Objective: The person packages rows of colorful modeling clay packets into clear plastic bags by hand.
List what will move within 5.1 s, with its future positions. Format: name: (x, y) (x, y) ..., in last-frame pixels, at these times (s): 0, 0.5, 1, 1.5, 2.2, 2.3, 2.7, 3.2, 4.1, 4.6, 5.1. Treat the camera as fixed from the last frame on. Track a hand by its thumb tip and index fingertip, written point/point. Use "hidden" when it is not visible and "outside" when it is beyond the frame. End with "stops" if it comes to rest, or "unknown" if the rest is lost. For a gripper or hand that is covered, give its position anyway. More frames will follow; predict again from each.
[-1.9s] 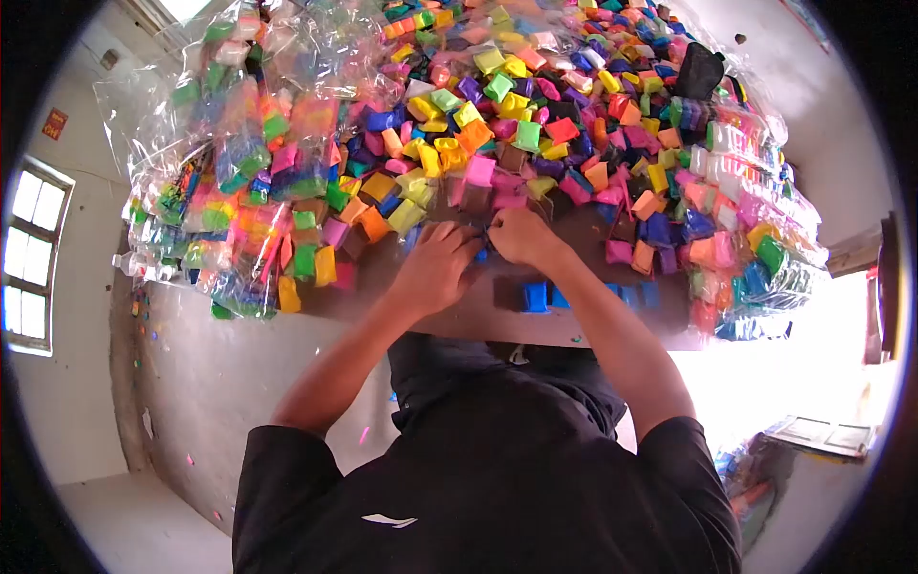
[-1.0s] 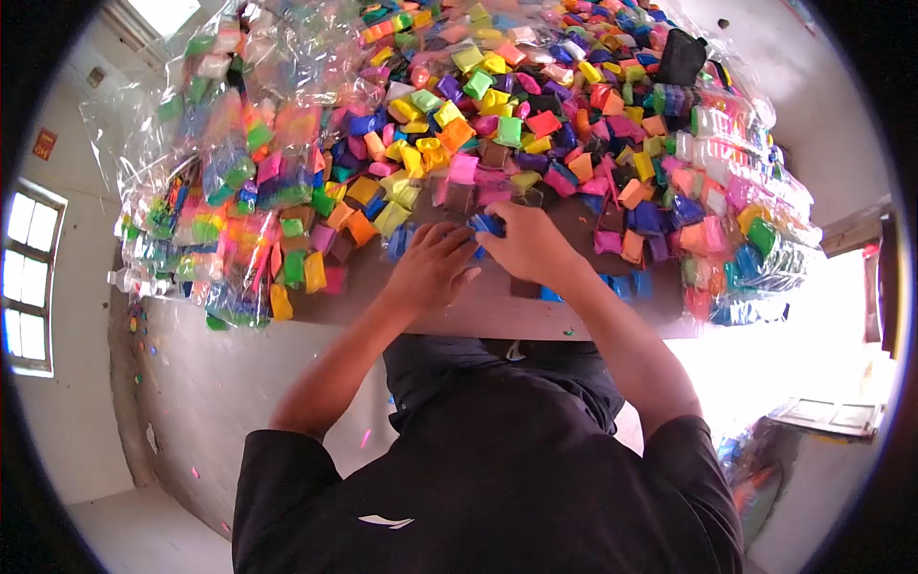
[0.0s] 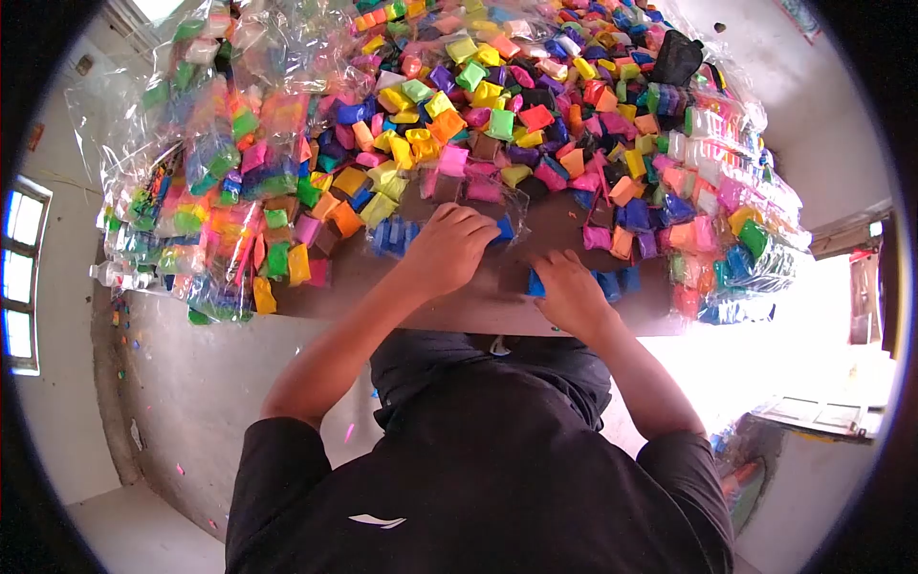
clear plastic bag of blue clay packets: (442, 234) (441, 233) (433, 234) (434, 236) (438, 239) (437, 239) (428, 239) (426, 240) (435, 243) (424, 242) (428, 242)
blue clay packet: (536, 284) (522, 284) (490, 206) (482, 233) hidden hidden hidden hidden hidden hidden hidden
blue clay packet: hidden hidden hidden hidden (562, 286) (560, 282) (492, 216) (478, 238) hidden hidden hidden
blue clay packet: (591, 282) (591, 282) (591, 282) (591, 282) (591, 282) (591, 282) (591, 282) (591, 282) (564, 272) (484, 208) (490, 238)
left hand: (485, 250)/(494, 229) (500, 242)/(510, 220) (474, 245)/(480, 215) (481, 248)/(479, 219) (491, 256)/(502, 233) (489, 258)/(500, 233) (488, 256)/(490, 224) (477, 257)/(478, 215) (488, 261)/(501, 232) (492, 258)/(483, 225) (488, 256)/(482, 224)
right hand: (543, 294)/(536, 258) (524, 303)/(522, 263) (487, 215)/(495, 197) (501, 229)/(504, 222) (566, 293)/(556, 262) (562, 295)/(553, 261) (485, 226)/(489, 207) (492, 250)/(496, 238) (570, 286)/(561, 258) (480, 199)/(485, 180) (490, 218)/(494, 220)

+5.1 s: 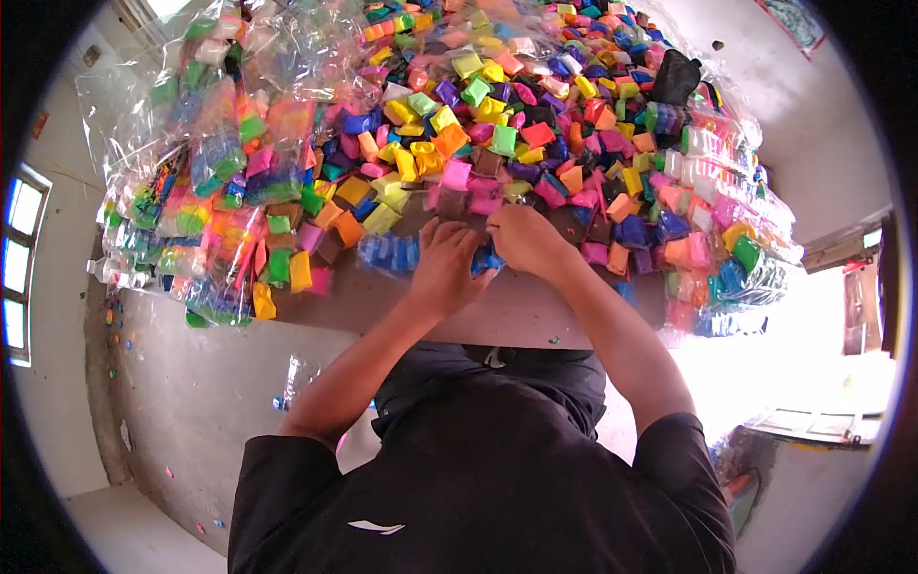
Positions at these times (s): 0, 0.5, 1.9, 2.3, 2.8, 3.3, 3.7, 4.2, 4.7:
clear plastic bag of blue clay packets: (430, 254) (434, 252) (457, 251) (457, 253) (457, 249) (457, 246) (455, 245) (457, 247) (453, 253)
left hand: (489, 269)/(484, 237) (482, 270)/(483, 235) (469, 269)/(474, 228) (436, 272)/(447, 230) (418, 266)/(435, 226) (424, 264)/(431, 230) (421, 259)/(431, 228) (463, 267)/(473, 233) (483, 280)/(497, 237)
right hand: (492, 232)/(495, 234) (504, 239)/(504, 235) (528, 239)/(534, 242) (529, 243)/(535, 246) (539, 243)/(542, 239) (540, 243)/(544, 238) (536, 250)/(542, 244) (538, 252)/(539, 248) (530, 247)/(534, 247)

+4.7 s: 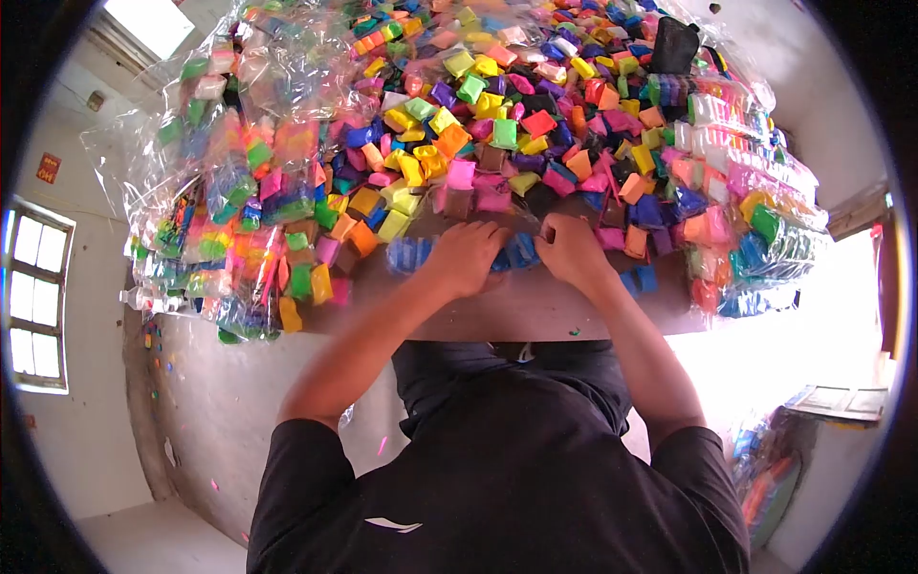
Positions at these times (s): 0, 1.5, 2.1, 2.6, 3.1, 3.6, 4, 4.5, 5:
blue clay packet: (630, 283) (630, 283) hidden hidden (530, 242) (522, 253) (523, 259) hidden hidden
left hand: (497, 276)/(505, 232) (516, 260)/(529, 252) (513, 265)/(535, 255) (518, 274)/(523, 259) (516, 270)/(521, 247) (510, 265)/(520, 224) (515, 270)/(528, 224) (515, 260)/(538, 238) (517, 264)/(532, 251)
right hand: (540, 239)/(545, 238) (556, 237)/(559, 230) (558, 243)/(565, 234) (620, 295)/(611, 267) (537, 248)/(538, 224) (537, 240)/(534, 235) (539, 250)/(544, 242) (543, 252)/(554, 248) (548, 253)/(557, 248)

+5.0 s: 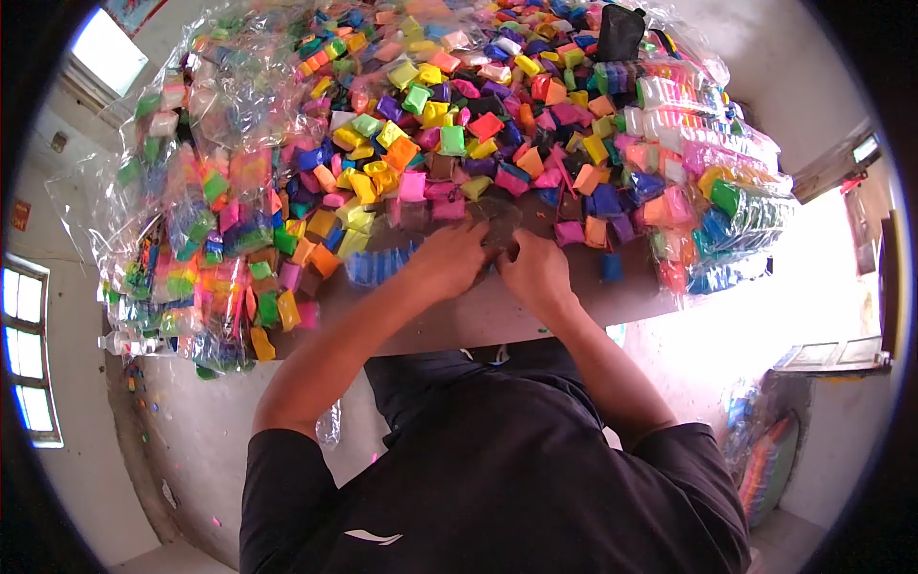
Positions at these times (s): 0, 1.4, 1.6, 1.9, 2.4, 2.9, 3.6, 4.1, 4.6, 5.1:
clear plastic bag of blue clay packets: (423, 260) (423, 260) (421, 260) (417, 260) (416, 261) (417, 261) (423, 262) (432, 262) (448, 270) (450, 269)
blue clay packet: (611, 267) (610, 272) (590, 271) (484, 260) (479, 239) (475, 256) (485, 259) (497, 263) (509, 266) (512, 272)
left hand: (476, 269)/(490, 255) (474, 282)/(483, 263) (472, 281)/(481, 261) (469, 280)/(476, 264) (464, 289)/(475, 266) (475, 274)/(472, 240) (478, 280)/(483, 233) (483, 280)/(487, 240) (435, 298)/(443, 233) (435, 296)/(443, 251)
right hand: (505, 255)/(514, 248) (615, 284)/(607, 251) (594, 289)/(590, 252) (489, 288)/(481, 246) (485, 249)/(484, 227) (487, 240)/(487, 235) (500, 235)/(512, 221) (504, 237)/(512, 235) (504, 287)/(506, 229) (495, 291)/(501, 254)

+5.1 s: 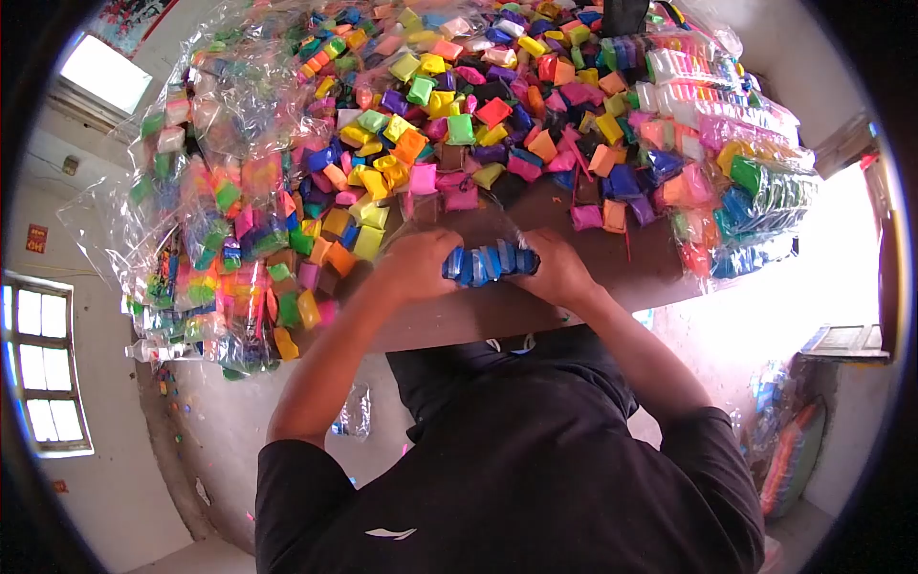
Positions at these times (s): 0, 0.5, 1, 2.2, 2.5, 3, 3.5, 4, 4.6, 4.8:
clear plastic bag of blue clay packets: (465, 261) (463, 270) (478, 291) (482, 298) (482, 294) (482, 278) (488, 283) stops
blue clay packet: (528, 261) (532, 263) (548, 262) (556, 270) (554, 265) (564, 260) stops
left hand: (451, 289)/(457, 243) (447, 293)/(466, 263) (473, 345)/(468, 310) (422, 321)/(402, 315) (414, 311)/(398, 305) (391, 282)/(387, 296) (400, 300)/(392, 290) (396, 291)/(394, 278) (398, 287)/(400, 273) (403, 293)/(404, 279)
right hand: (512, 281)/(516, 243) (531, 282)/(520, 244) (564, 312)/(558, 270) (564, 298)/(569, 291) (560, 293)/(569, 288) (576, 254)/(577, 248) (577, 264)/(579, 257) (581, 256)/(584, 249) (581, 255)/(587, 250) (577, 262)/(580, 256)

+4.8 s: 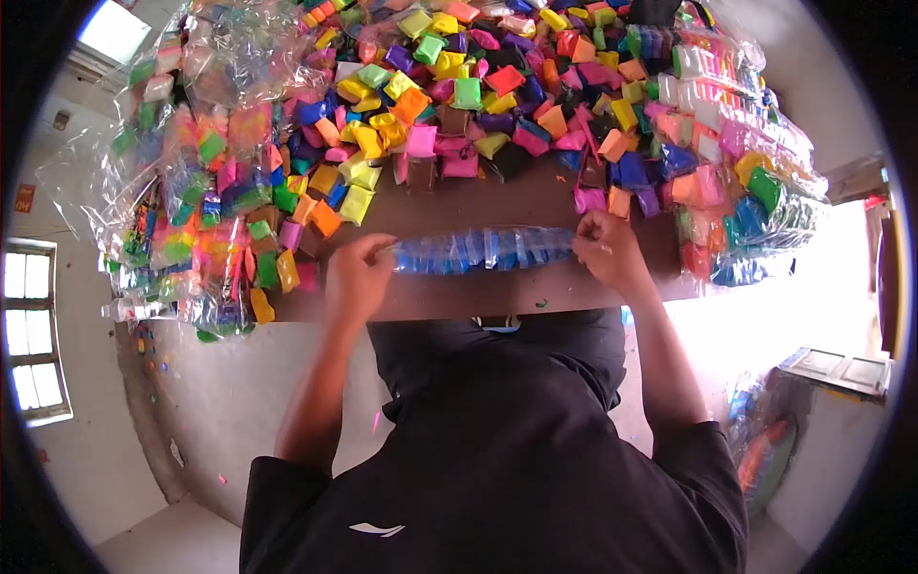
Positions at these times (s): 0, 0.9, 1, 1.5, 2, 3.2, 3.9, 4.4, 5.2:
blue clay packet: (564, 243) (563, 234) (563, 232) (564, 231) (562, 227) (564, 221) (563, 224) (558, 242) hidden
left hand: (389, 261)/(391, 246) (397, 264)/(399, 257) (401, 270)/(398, 254) (406, 274)/(390, 247) (413, 276)/(413, 277) (432, 286)/(441, 283) (420, 263)/(414, 256) (404, 245)/(403, 250) (397, 239)/(411, 236)
right hand: (577, 247)/(580, 241) (581, 238)/(575, 238) (575, 246)/(576, 241) (576, 246)/(584, 237) (569, 254)/(568, 250) (575, 252)/(567, 244) (570, 250)/(581, 252) (567, 207)/(568, 218) (578, 193)/(569, 203)

